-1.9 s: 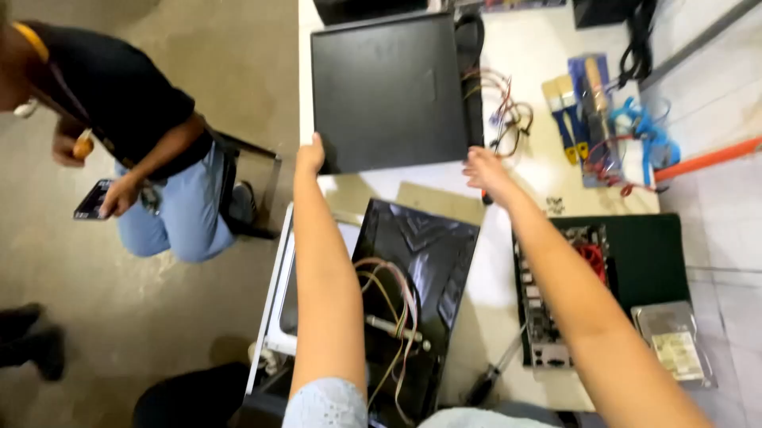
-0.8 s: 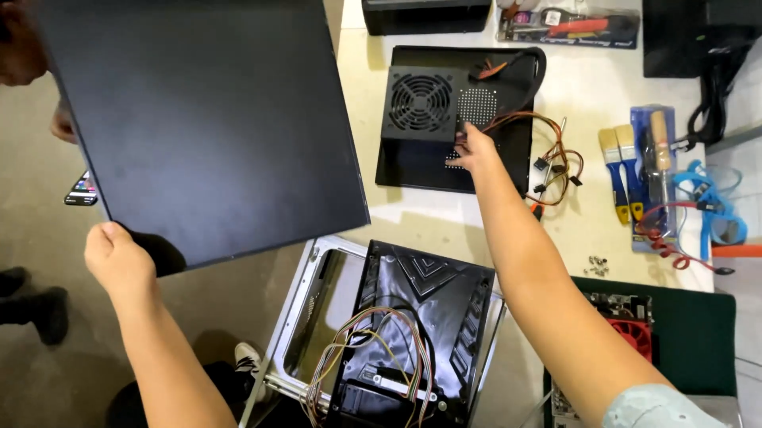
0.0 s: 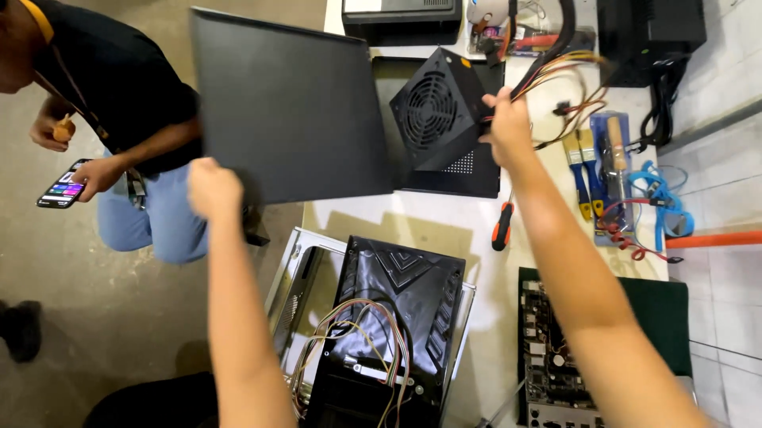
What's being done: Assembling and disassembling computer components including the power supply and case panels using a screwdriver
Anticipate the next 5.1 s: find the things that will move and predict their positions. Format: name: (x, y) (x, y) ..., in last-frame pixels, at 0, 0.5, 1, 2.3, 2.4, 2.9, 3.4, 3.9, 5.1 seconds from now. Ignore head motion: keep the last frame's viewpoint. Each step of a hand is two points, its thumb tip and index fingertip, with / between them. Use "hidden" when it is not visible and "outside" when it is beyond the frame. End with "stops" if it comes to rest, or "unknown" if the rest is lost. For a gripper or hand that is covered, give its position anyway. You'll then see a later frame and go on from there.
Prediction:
plain black case side panel: (292, 111) (410, 128) (428, 137) stops
black power supply with cables: (441, 109) (503, 95) (542, 123) outside outside (723, 349) (712, 310) (682, 292) (682, 292)
left hand: (208, 166)/(216, 171) (329, 147)/(332, 155) (408, 127)/(388, 130) (617, 385)/outside (621, 362)/outside (630, 314)/(708, 331) (693, 312)/(719, 326) (603, 284)/(610, 287) (326, 336)/(318, 307)
right hand: (509, 87)/(507, 88) (585, 41)/(569, 51) (613, 72)/(599, 73) outside unknown

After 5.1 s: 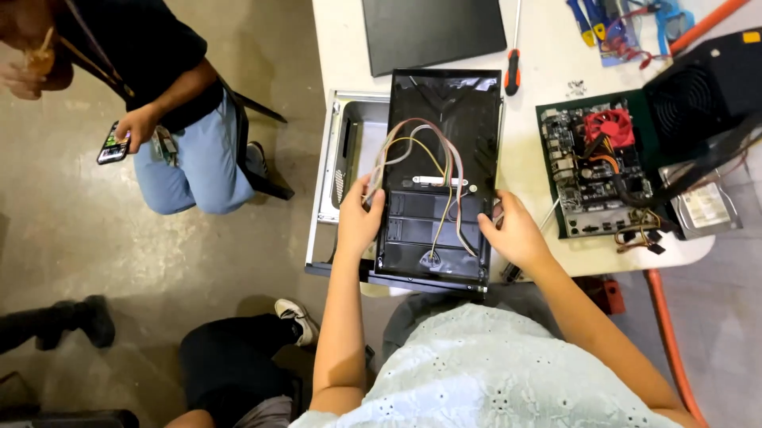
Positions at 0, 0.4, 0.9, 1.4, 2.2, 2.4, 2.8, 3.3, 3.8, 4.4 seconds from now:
glossy black front panel with wires: (438, 176) (468, 165) (598, 174) (654, 167) (472, 142) (542, 145) (586, 161) (604, 168) (566, 155) (604, 157)
metal computer case frame: (363, 178) (384, 188) (406, 186) (417, 186) (429, 173) stops
left hand: (382, 189)/(369, 172) (331, 213)/(317, 206) (323, 199)/(332, 200) (335, 215)/(330, 229) (358, 221)/(341, 204) (437, 225)/(412, 176) (439, 202)/(437, 208) (510, 143)/(507, 129) (489, 134)/(475, 107) (437, 231)/(439, 190)
right hand: (480, 214)/(494, 192) (531, 199)/(537, 180) (648, 238)/(650, 221) (696, 251)/(688, 235) (522, 199)/(526, 177) (585, 199)/(591, 180) (616, 219)/(606, 195) (599, 235)/(586, 224) (597, 213)/(605, 192) (628, 228)/(642, 208)

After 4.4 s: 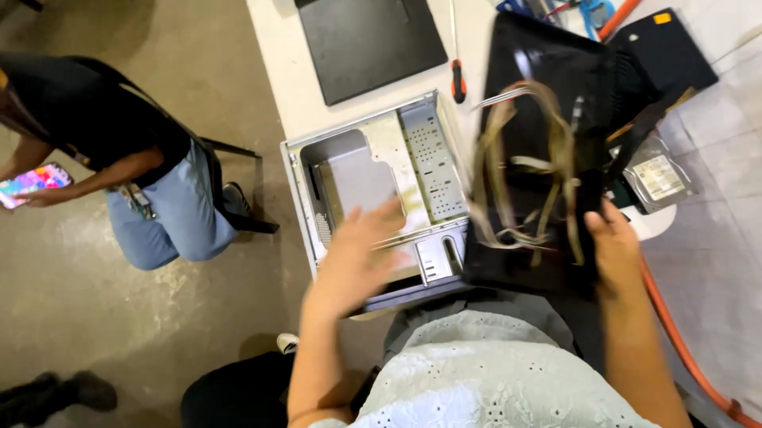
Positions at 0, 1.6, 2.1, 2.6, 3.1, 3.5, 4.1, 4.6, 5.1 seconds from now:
glossy black front panel with wires: (542, 157) (656, 142) (585, 140) (529, 139) (485, 138) (417, 179) (407, 196) (417, 198) (413, 199)
metal computer case frame: (381, 196) (322, 78) outside outside outside (348, 91) stops
black-handled screwdriver: (497, 214) (497, 214) (497, 214) (497, 214) (497, 214) (497, 214) (497, 214) (500, 214) (481, 185)
left hand: (400, 252)/(396, 212) (291, 73)/(307, 68) outside outside outside (367, 184)/(359, 181) (367, 218)/(360, 216) (381, 189)/(376, 178) (344, 255)/(341, 246)
right hand: (588, 215)/(599, 194) (698, 216)/(696, 194) unknown

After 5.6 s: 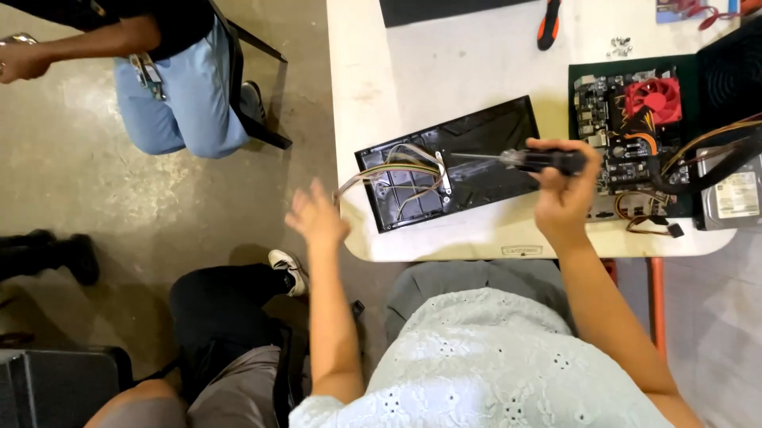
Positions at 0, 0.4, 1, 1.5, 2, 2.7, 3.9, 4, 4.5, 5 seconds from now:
glossy black front panel with wires: (450, 164) (450, 164) (442, 169) (450, 171) (449, 173) (436, 183) (452, 179) (453, 176) (445, 182) (445, 182)
black-handled screwdriver: (530, 159) (492, 141) (460, 162) (432, 203) (428, 173) (418, 146) (413, 154) (411, 148) (411, 148) (406, 160)
left hand: (348, 219)/(317, 186) (448, 175)/(447, 159) (438, 175)/(431, 165) (440, 177)/(433, 166) (440, 178)/(432, 166) (454, 151)/(420, 89) (440, 201)/(425, 162) (440, 200)/(425, 162) (434, 159)/(435, 123) (436, 157)/(422, 158)
right hand: (548, 171)/(563, 145) (523, 143)/(534, 122) (502, 159)/(512, 137) (449, 206)/(449, 180) (457, 148)/(455, 145) (438, 134)/(425, 110) (430, 143)/(417, 128) (419, 148)/(426, 116) (425, 132)/(409, 131) (417, 134)/(440, 137)

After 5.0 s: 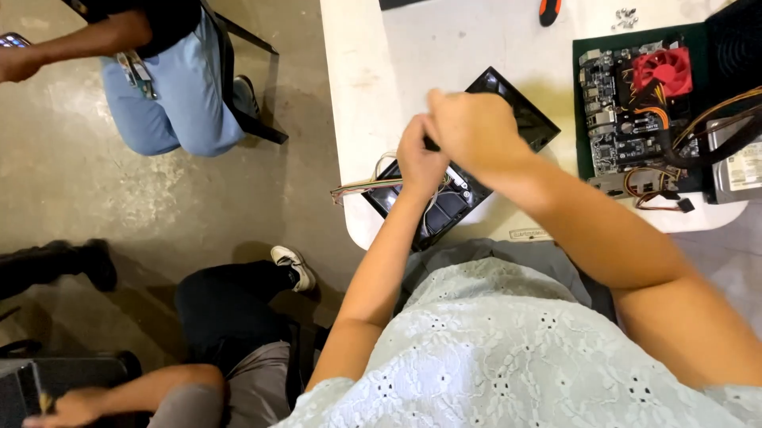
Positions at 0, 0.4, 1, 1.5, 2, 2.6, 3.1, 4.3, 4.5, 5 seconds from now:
black-handled screwdriver: (433, 140) (432, 137) (458, 139) (455, 145) (450, 145) (429, 155) stops
left hand: (448, 141)/(433, 142) (446, 144)/(439, 131) (430, 162)/(427, 152) (433, 163)/(430, 154) (434, 161)/(429, 143) (431, 150)/(435, 129) (447, 156)/(442, 143) (441, 145)/(430, 140) stops
right hand: (428, 118)/(452, 120) (440, 143)/(437, 123) (454, 154)/(438, 124) (452, 134)/(473, 120) (461, 132)/(450, 140) (434, 150)/(424, 138) (452, 139)/(433, 141) (448, 139)/(440, 114) (458, 140)/(438, 133) (463, 140)/(451, 133)

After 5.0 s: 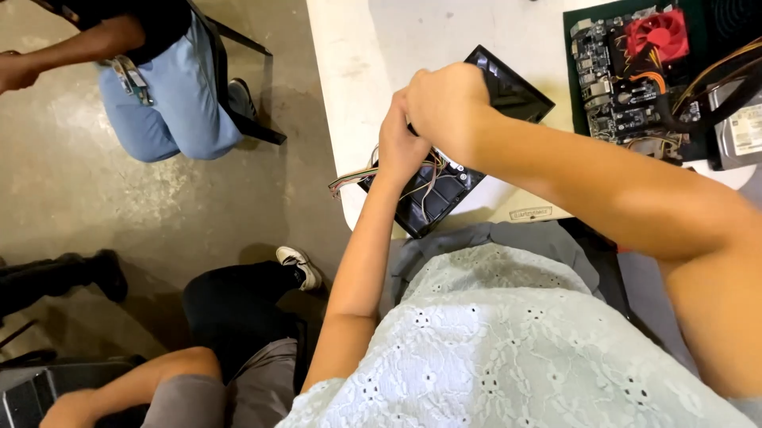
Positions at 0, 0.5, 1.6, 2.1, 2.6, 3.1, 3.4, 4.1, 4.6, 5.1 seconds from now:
glossy black front panel with wires: (450, 160) (450, 160) (450, 160) (450, 160) (455, 139) stops
black-handled screwdriver: (414, 128) (423, 121) (425, 123) (446, 113) (513, 142) (498, 140) (497, 142) (487, 143) (487, 158) (503, 151)
left hand: (429, 123)/(421, 116) (432, 126)/(423, 124) (446, 116)/(433, 96) (444, 135)/(435, 101) (466, 180)/(470, 178) (455, 169)/(467, 162) (462, 174)/(465, 167) stops
right hand: (450, 116)/(438, 110) (436, 113)/(428, 95) (434, 83)/(450, 106) (435, 120)/(442, 99) (512, 131)/(524, 119) (492, 137)/(504, 122) (490, 138)/(499, 125) (474, 144)/(484, 127) (480, 166)/(484, 146) (501, 151)/(519, 133)

